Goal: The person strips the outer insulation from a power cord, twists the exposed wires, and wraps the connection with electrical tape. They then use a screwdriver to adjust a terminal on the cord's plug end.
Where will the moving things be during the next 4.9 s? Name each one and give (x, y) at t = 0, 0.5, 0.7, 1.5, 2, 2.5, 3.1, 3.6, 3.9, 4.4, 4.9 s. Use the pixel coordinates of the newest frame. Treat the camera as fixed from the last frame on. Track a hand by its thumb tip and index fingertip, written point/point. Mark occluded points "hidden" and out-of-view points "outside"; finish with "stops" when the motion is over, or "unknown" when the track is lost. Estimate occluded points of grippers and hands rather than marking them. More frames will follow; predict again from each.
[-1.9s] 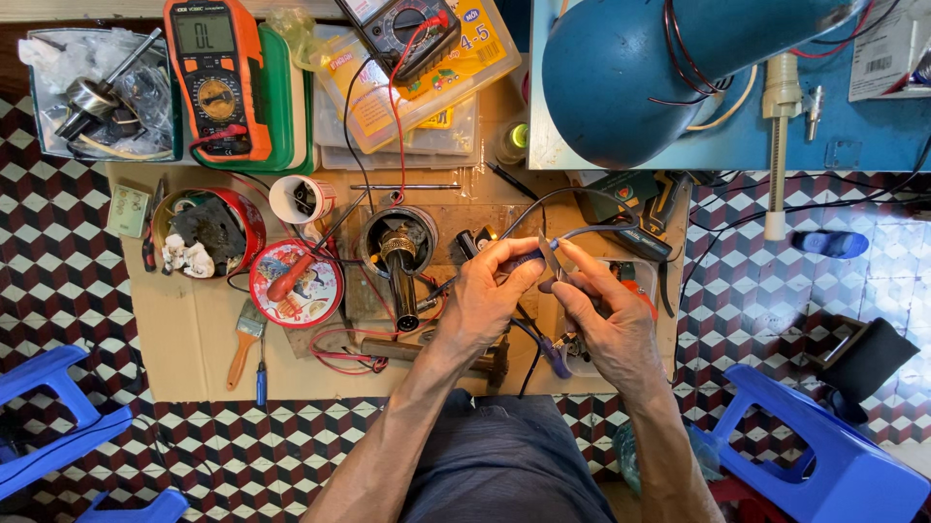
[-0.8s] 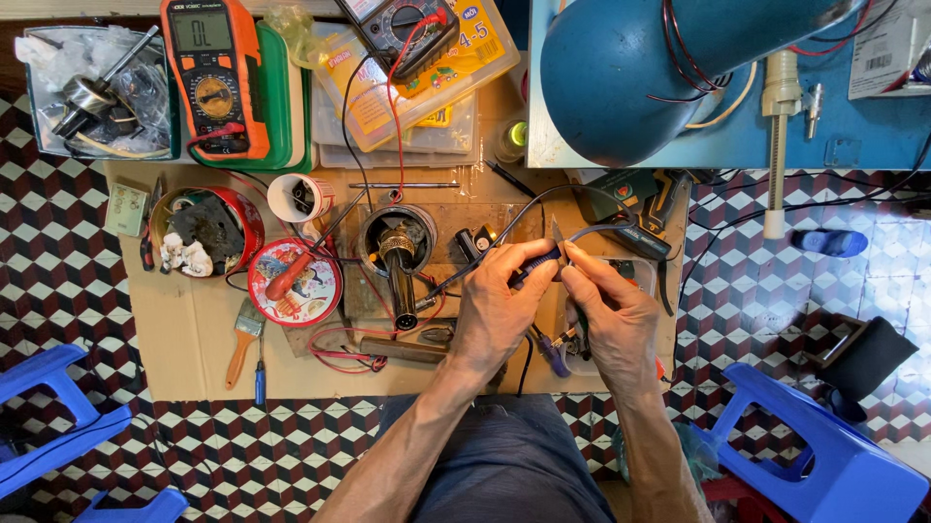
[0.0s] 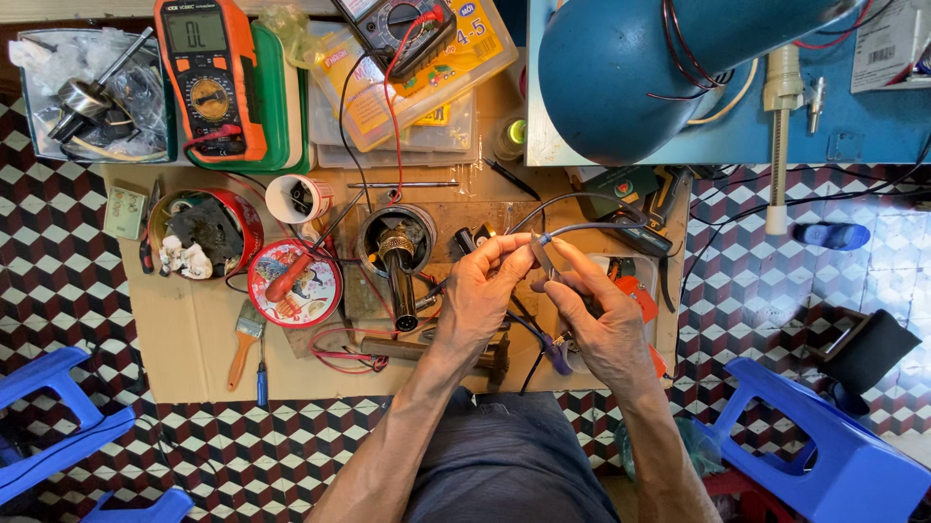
green-handled knife: (561, 283) (558, 277) (577, 303) (567, 283) (563, 283) (558, 275) (573, 277) (581, 297) (566, 280) (562, 279) (566, 269)
left hand: (526, 252)/(536, 242) (532, 252)/(541, 238) (534, 254)/(551, 238) (535, 259)/(543, 247) (532, 260)/(537, 246) (536, 259)/(539, 239) (531, 248)/(555, 245) (533, 254)/(547, 249) (537, 257)/(546, 248) (537, 258)/(543, 241) (545, 261)/(545, 243)
right hand: (553, 293)/(560, 243) (552, 287)/(550, 243) (571, 277)/(566, 238) (563, 295)/(566, 247) (560, 296)/(561, 246) (557, 284)/(554, 244) (573, 275)/(576, 239) (581, 285)/(577, 248) (563, 297)/(566, 249) (560, 291)/(562, 246) (558, 281)/(565, 245)

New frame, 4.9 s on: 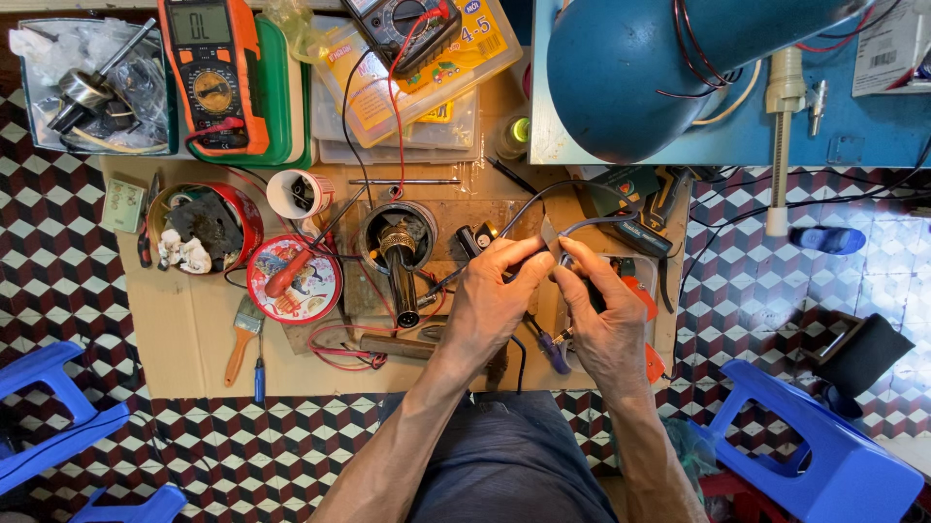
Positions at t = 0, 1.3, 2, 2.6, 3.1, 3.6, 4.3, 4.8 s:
green-handled knife: (567, 267) (566, 276) (563, 277) (569, 263) (578, 278) (564, 274) (565, 262) (596, 299)
left hand: (547, 259)/(547, 241) (536, 250)/(549, 241) (528, 242)/(549, 246) (544, 250)/(553, 267) (529, 242)/(540, 231) (528, 241)/(541, 236) (545, 247)/(549, 230) (547, 253)/(552, 238)
right hand: (559, 279)/(566, 243) (563, 292)/(569, 244) (559, 286)/(558, 240) (564, 264)/(571, 231) (568, 281)/(573, 233) (558, 286)/(558, 237) (560, 271)/(566, 234) (602, 275)/(598, 238)

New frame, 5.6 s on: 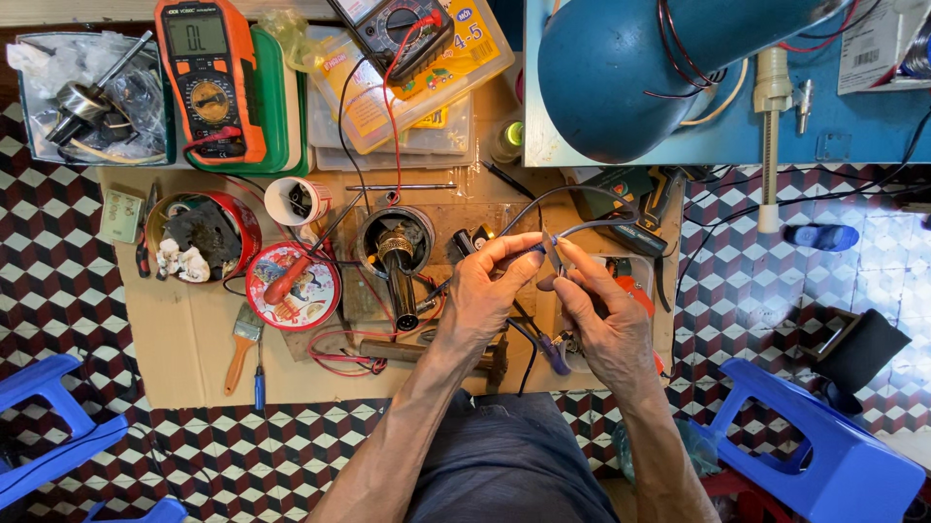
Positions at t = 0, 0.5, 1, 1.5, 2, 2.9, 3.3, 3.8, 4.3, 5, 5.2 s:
green-handled knife: (563, 278) (560, 278) (560, 267) (587, 297) (553, 273) (564, 264) (567, 309) (552, 239) stops
dark blue cord with metal plug: (556, 238) (553, 237) (556, 234) (550, 231) (542, 231) (541, 239) (526, 241) (549, 257) (580, 267) (526, 292) (521, 299)
left hand: (536, 257)/(540, 241) (531, 256)/(537, 238) (540, 255)/(539, 236) (532, 249)/(535, 231) (522, 248)/(533, 234) (521, 255)/(530, 243) (506, 247)/(525, 236) (540, 281)/(549, 256) (582, 282)/(593, 268) (495, 321)/(503, 310) (441, 330)/(451, 324)
right hand: (562, 289)/(565, 243) (557, 294)/(562, 246) (553, 277)/(557, 241) (589, 276)/(584, 244) (549, 288)/(555, 241) (556, 274)/(563, 238) (562, 274)/(573, 257) (581, 275)/(557, 263) (596, 468)/(596, 472) (537, 314)/(538, 290) (537, 328)/(536, 308)

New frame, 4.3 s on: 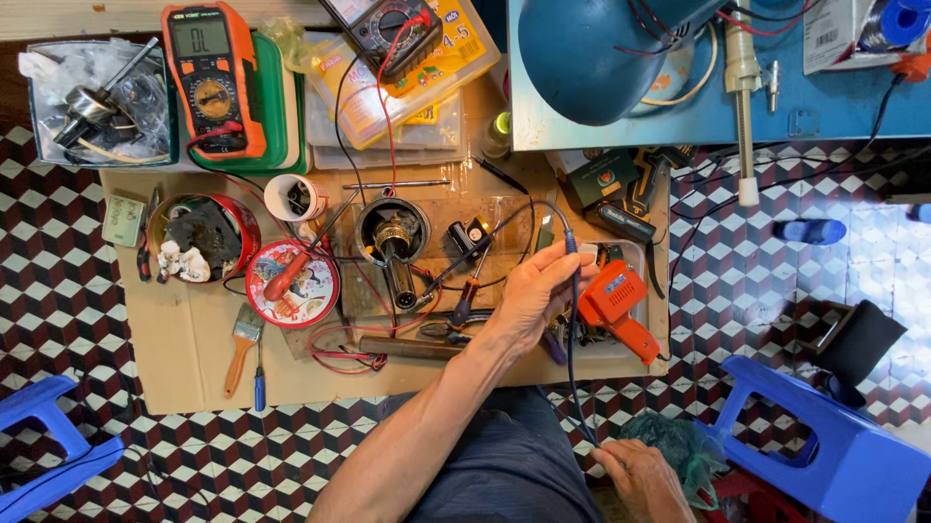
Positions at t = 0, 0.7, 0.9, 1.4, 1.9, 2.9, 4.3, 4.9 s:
dark blue cord with metal plug: (570, 247) (519, 271) (513, 278) (511, 320) (520, 361) (511, 367) (590, 302) (577, 274)
left hand: (570, 253)/(581, 242) (490, 304)/(499, 295) (440, 323)/(450, 318) (416, 299)/(448, 310) (429, 291)/(457, 316) (405, 292)/(407, 292) (541, 261)/(569, 216) (531, 220)/(545, 207)
right hand: (599, 451)/(600, 456) (530, 291)/(530, 269) (530, 303)/(529, 286) (528, 353)/(517, 327) (559, 399)/(548, 376) (587, 415)/(585, 413) (616, 367)/(596, 355) (610, 298)/(596, 269)

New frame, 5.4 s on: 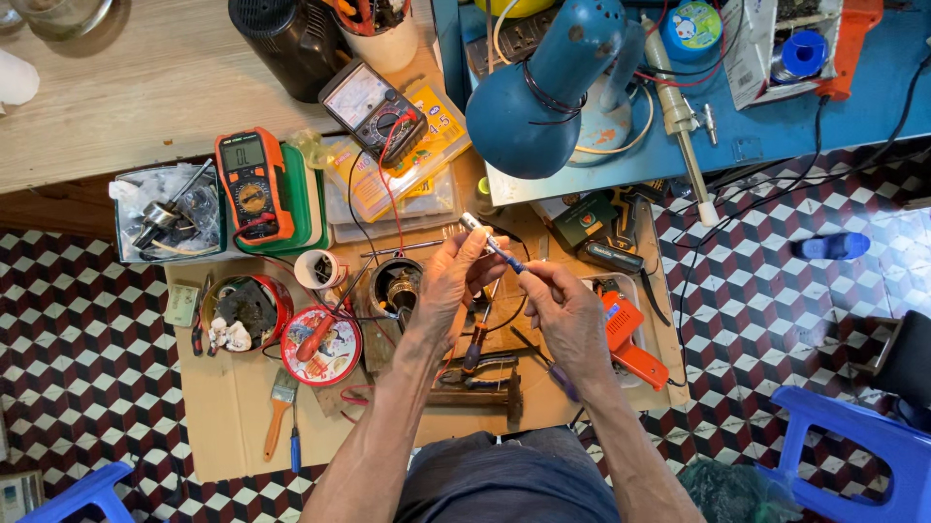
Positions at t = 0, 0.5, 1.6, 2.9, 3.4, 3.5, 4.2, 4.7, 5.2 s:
dark blue cord with metal plug: (511, 261) (498, 242) (503, 252) (496, 257) (495, 256) (496, 256) (493, 266) (500, 282) (500, 276)
left hand: (474, 234)/(487, 234) (472, 221)/(487, 219) (483, 230)/(497, 231) (474, 236)/(489, 233) (484, 250)/(487, 227) (484, 252)/(489, 229) (479, 260)/(496, 240) stops
right hand: (525, 278)/(521, 273) (511, 257)/(506, 252) (513, 256)/(502, 266) (505, 264)/(501, 270) (496, 263)/(495, 265) (496, 265)/(497, 265) (488, 277)/(498, 264) (486, 289)/(504, 273) (496, 286)/(507, 277)

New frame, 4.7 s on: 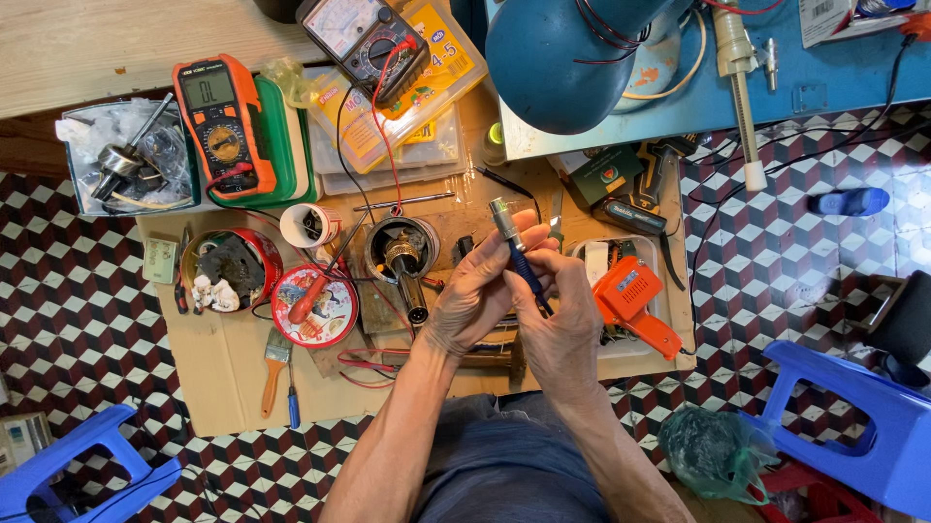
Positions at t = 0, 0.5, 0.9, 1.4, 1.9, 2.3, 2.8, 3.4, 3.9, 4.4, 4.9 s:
dark blue cord with metal plug: (525, 269) (525, 262) (539, 251) (542, 257) (529, 240) (502, 286) (514, 276) (525, 232) (524, 231) (520, 224) (512, 221)
left hand: (500, 252)/(525, 216) (502, 250)/(521, 224) (511, 233)/(515, 189) (517, 232)/(514, 195) (510, 234)/(519, 208) (484, 257)/(494, 245) (498, 249)/(507, 242) (503, 208)/(512, 202) (504, 209)/(509, 198) (505, 209)/(511, 198) (505, 214)/(510, 205)
right hand: (509, 278)/(532, 262) (522, 276)/(534, 265) (553, 259)/(541, 257) (559, 251)/(546, 262) (536, 252)/(531, 260) (534, 254)/(533, 249) (565, 112)/(569, 94) (572, 111)/(575, 92) (572, 121)/(581, 105) (522, 201)/(529, 196) (514, 223)/(519, 217)

